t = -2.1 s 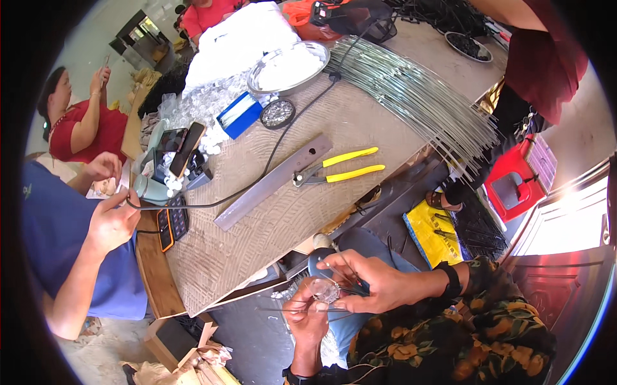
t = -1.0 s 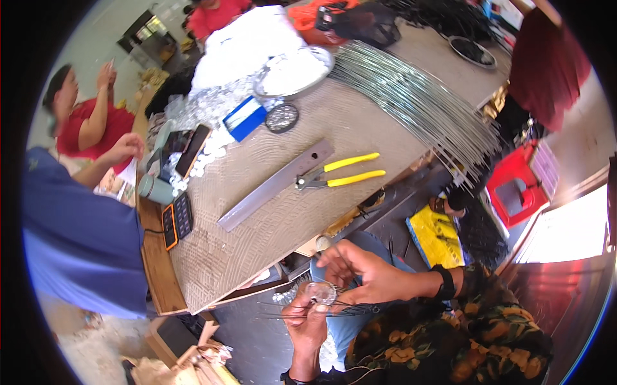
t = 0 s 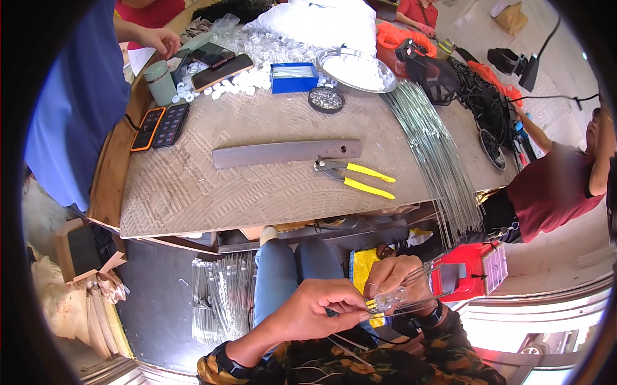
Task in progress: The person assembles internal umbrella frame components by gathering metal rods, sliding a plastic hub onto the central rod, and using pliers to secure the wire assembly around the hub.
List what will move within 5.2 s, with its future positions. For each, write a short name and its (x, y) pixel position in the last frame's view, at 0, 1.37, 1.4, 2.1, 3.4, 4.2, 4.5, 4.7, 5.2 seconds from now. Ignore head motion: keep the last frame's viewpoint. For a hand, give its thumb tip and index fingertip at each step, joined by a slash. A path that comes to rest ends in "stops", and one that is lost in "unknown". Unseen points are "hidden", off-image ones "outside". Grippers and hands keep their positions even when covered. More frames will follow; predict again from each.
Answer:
bundle of metal umbrella ribs with clear plastic hub: (389, 299) (364, 275) (358, 270) (293, 265) (285, 278) (276, 311) (274, 309) (262, 311) (256, 312)
left hand: (363, 319)/(367, 310) (342, 279)/(332, 273) (334, 271)/(325, 264) (303, 294)/(281, 255) (286, 292)/(276, 269) (285, 321)/(272, 300) (284, 322)/(272, 301) (276, 320)/(268, 303) (267, 323)/(261, 304)
right hand: (388, 317)/(380, 291) (356, 296)/(365, 272) (347, 289)/(363, 266) (288, 283)/(308, 265) (299, 298)/(307, 276) (300, 327)/(310, 313) (298, 325)/(305, 312) (287, 323)/(293, 310) (282, 323)/(288, 309)

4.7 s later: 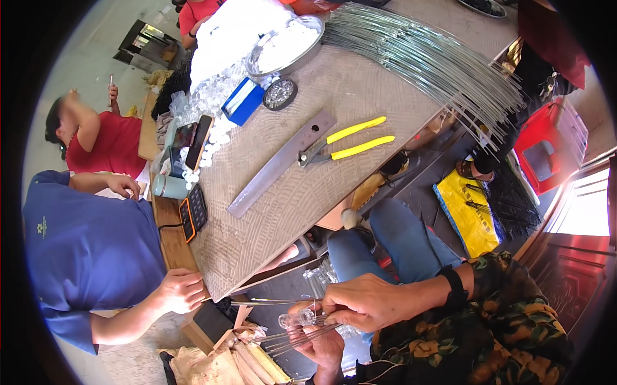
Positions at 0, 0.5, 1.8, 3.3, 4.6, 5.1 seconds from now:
bundle of metal umbrella ribs with clear plastic hub: (303, 320) (299, 321) (327, 323) (334, 334) (326, 310) (310, 288)
left hand: (311, 325)/(310, 309) (305, 329)/(308, 311) (334, 328)/(331, 311) (344, 341)/(346, 318) (353, 292)/(337, 294) (336, 276)/(322, 273)
right hand: (332, 320)/(333, 308) (328, 322)/(329, 309) (351, 323)/(348, 312) (357, 326)/(366, 309) (351, 307)/(335, 288) (317, 265)/(320, 266)

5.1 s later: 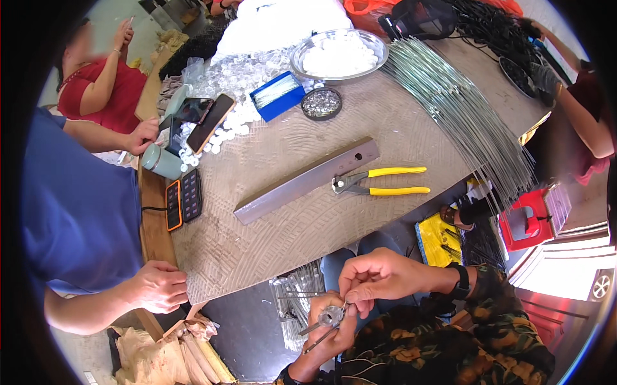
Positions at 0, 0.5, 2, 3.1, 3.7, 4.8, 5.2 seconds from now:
bundle of metal umbrella ribs with clear plastic hub: (331, 317) (328, 314) (343, 319) (350, 317) (356, 328) (354, 316) (342, 314)
yellow-handled pliers: (374, 182) (374, 182) (413, 285) (421, 288) (422, 319) (417, 296) (406, 300)
left hand: (352, 307)/(342, 303) (348, 307)/(336, 302) (370, 317)/(365, 300) (370, 317)/(368, 297) (387, 341)/(386, 307) (388, 329)/(381, 298) (350, 329)/(364, 288)
right hand: (350, 299)/(347, 297) (343, 293)/(341, 297) (422, 266)/(403, 258) (430, 270)/(415, 256) (452, 339)/(417, 322) (436, 297)/(417, 287) (426, 307)/(407, 296)

